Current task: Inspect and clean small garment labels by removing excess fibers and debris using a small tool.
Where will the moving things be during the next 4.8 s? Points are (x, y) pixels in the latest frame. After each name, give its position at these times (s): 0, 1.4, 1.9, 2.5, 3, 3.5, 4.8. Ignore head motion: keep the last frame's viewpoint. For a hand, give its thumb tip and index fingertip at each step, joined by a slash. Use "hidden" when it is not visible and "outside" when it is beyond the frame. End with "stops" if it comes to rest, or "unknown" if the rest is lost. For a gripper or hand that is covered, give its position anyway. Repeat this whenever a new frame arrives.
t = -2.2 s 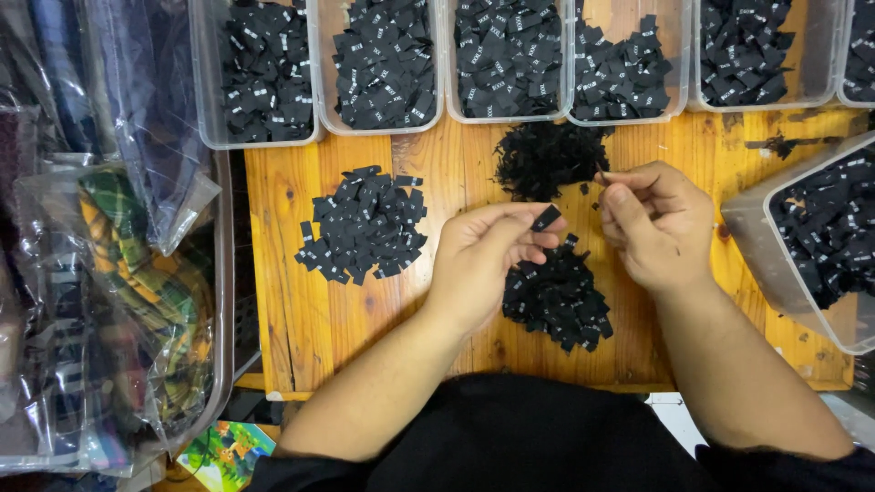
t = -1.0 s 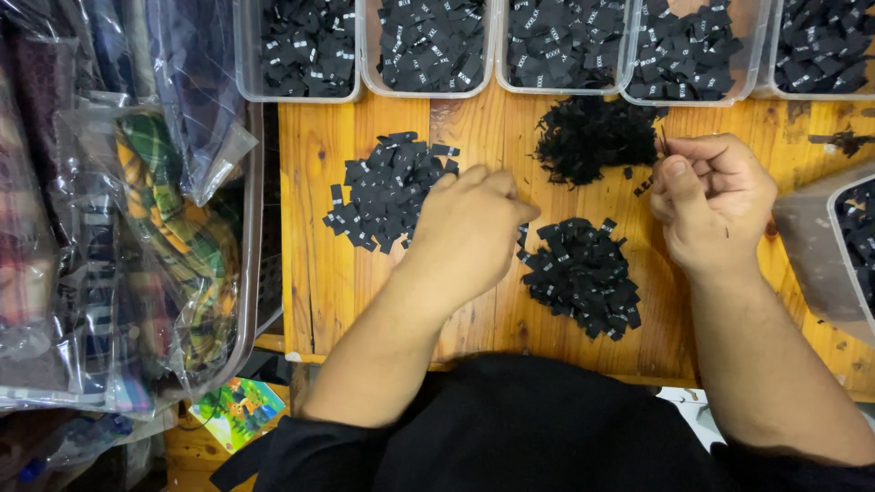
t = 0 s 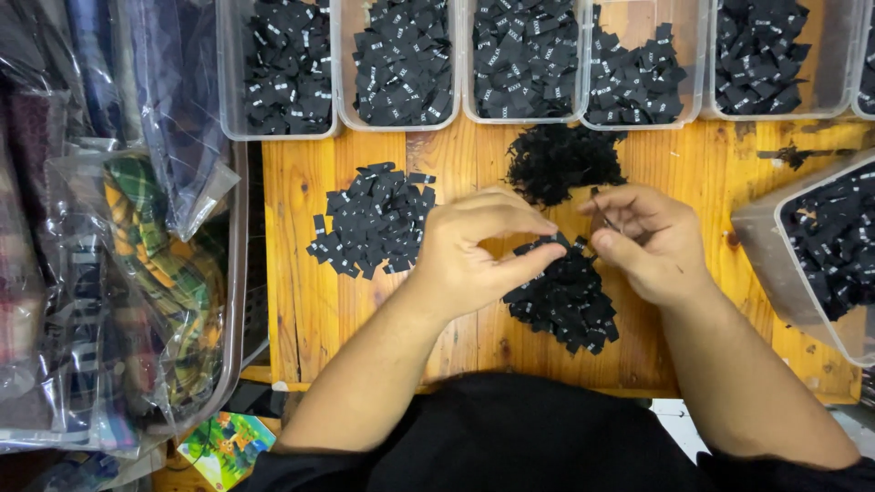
small metal thread snips: (607, 221) (581, 235) (596, 240) stops
left hand: (563, 243)/(561, 231) (553, 225)/(552, 180) (558, 227)/(557, 185) (559, 231)/(558, 189) (557, 232)/(556, 192) stops
right hand: (596, 230)/(590, 206) (582, 238)/(571, 224) (577, 240)/(573, 224) stops

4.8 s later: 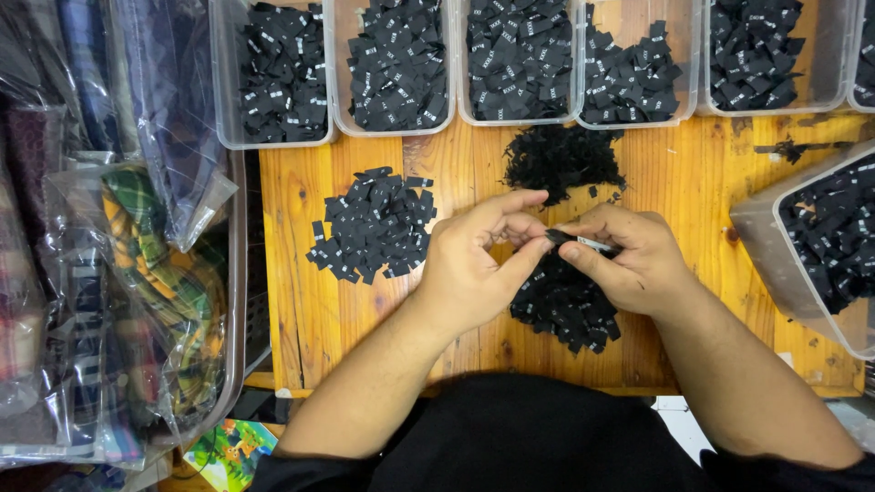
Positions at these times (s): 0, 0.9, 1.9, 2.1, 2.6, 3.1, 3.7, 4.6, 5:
small metal thread snips: (588, 243) (594, 229) (600, 227) (600, 229) (611, 219) (604, 243) (601, 233) (615, 222) (605, 217)
small black garment label: (554, 236) (547, 233) (544, 221) (557, 221) (571, 227) (558, 234) (549, 227) (564, 226) (555, 214)
left hand: (544, 236)/(545, 198) (537, 233)/(536, 188) (520, 228)/(543, 202) (532, 229)/(556, 205) (549, 238)/(574, 210) (553, 236)/(571, 204) (542, 223)/(554, 211) (567, 232)/(558, 213) (552, 220)/(553, 206)
right hand: (564, 240)/(559, 228) (579, 225)/(574, 220) (567, 225)/(565, 214) (570, 234)/(567, 224) (583, 229)/(578, 225) (565, 250)/(566, 243) (567, 245)/(564, 231) (575, 226)/(576, 218) (582, 222)/(570, 204)

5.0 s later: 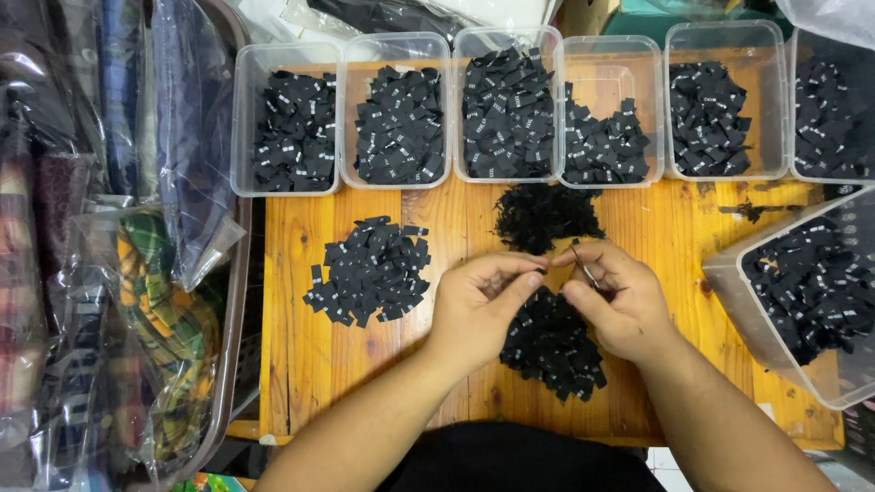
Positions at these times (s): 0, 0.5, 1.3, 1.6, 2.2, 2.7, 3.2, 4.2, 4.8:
small metal thread snips: (588, 273) (564, 281) (569, 285) (569, 286) (574, 289) (579, 281) (600, 238) (597, 247) (602, 253)
left hand: (540, 275)/(540, 262) (535, 272)/(536, 264) (537, 278)/(539, 270) (537, 277)/(538, 269) (539, 279)/(541, 271) (539, 277)/(542, 264) (519, 266)/(539, 257) (520, 302)/(522, 288) (529, 308)/(531, 302)
right hand: (567, 278)/(557, 261) (562, 277)/(547, 286) (558, 277)/(547, 291) (555, 274)/(545, 288) (555, 276)/(546, 290) (570, 274)/(557, 289) (606, 244)/(582, 230) (596, 256)/(595, 224) (597, 257)/(597, 225)

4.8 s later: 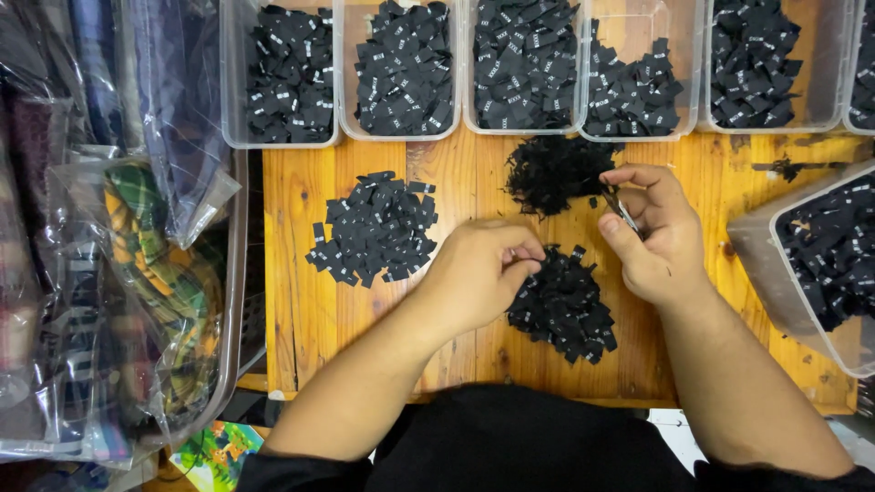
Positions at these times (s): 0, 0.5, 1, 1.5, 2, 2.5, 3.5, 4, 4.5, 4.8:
small metal thread snips: (621, 209) (592, 236) (601, 233) (591, 231) (578, 245) (583, 249) (585, 249) (584, 249) (582, 229) (583, 225)
small black garment label: (541, 260) (552, 251) (556, 250) (547, 234) (539, 235) (548, 238) (552, 240) (552, 241) (540, 232) (539, 225)
left hand: (539, 267)/(541, 261) (544, 255)/(547, 220) (553, 257)/(555, 223) (545, 238)/(546, 208) (534, 235)/(526, 199) (540, 240)/(527, 188) (543, 244)/(530, 198) (543, 243)/(534, 206) (524, 229)/(529, 202) (539, 232)/(540, 208)
right hand: (615, 213)/(617, 178) (567, 250)/(564, 240) (568, 244)/(569, 237) (591, 233)/(571, 218) (561, 246)/(558, 226) (560, 253)/(562, 233) (561, 248)/(562, 235) (564, 246)/(566, 236) (586, 234)/(583, 222) (586, 230)/(583, 216)

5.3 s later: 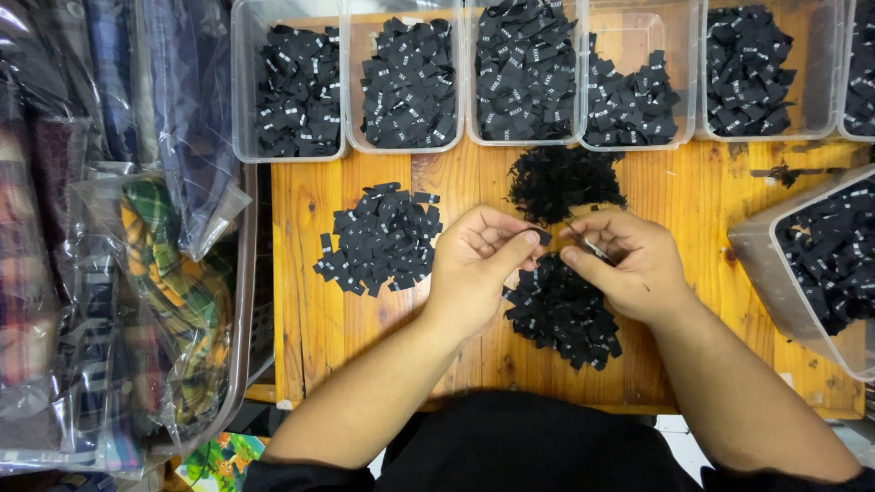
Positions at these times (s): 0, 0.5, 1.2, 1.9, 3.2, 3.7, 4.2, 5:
small metal thread snips: (591, 246) (588, 245) (605, 211) (611, 213) (591, 257) (583, 253) stops
small black garment label: (541, 235) (551, 246) (389, 227) hidden hidden hidden hidden hidden
small black garment label: hidden hidden hidden (553, 266) (552, 253) (541, 246) (544, 242) (547, 242)
left hand: (532, 237)/(527, 228) (550, 254)/(541, 225) (408, 225)/(412, 220) (553, 261)/(548, 263) (554, 261)/(548, 217) (541, 251)/(532, 212) (541, 244)/(535, 219) (545, 245)/(539, 233)
right hand: (569, 250)/(572, 229) (571, 249)/(572, 240) (599, 221)/(587, 210) (597, 217)/(589, 201) (565, 265)/(561, 261) (568, 261)/(559, 242) stops

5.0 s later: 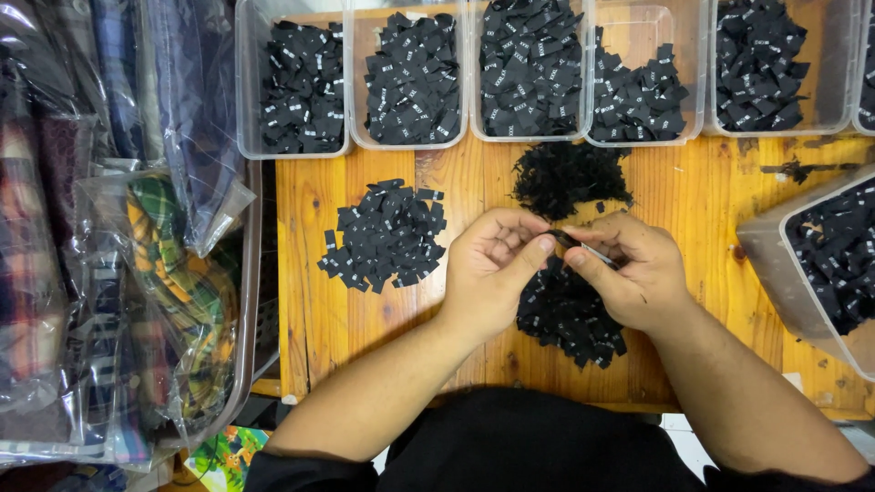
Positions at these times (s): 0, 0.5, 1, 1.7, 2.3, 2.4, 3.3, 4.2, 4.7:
small metal thread snips: (587, 249) (579, 246) (582, 247) (583, 249) (578, 236) (583, 228) (596, 211) (594, 238) (587, 240)
left hand: (550, 237)/(544, 224) (541, 234)/(524, 212) (547, 237)/(522, 212) (550, 240)/(526, 216) (550, 238)/(527, 217) (546, 238)/(527, 218) (540, 246)/(552, 222) stops
right hand: (569, 248)/(566, 231) (568, 247)/(565, 232) (566, 248)/(565, 233) (566, 248)/(565, 232) (574, 240)/(571, 230) (585, 235)/(581, 224) (601, 217)/(592, 201) (576, 236)/(572, 210) (562, 253)/(559, 243)

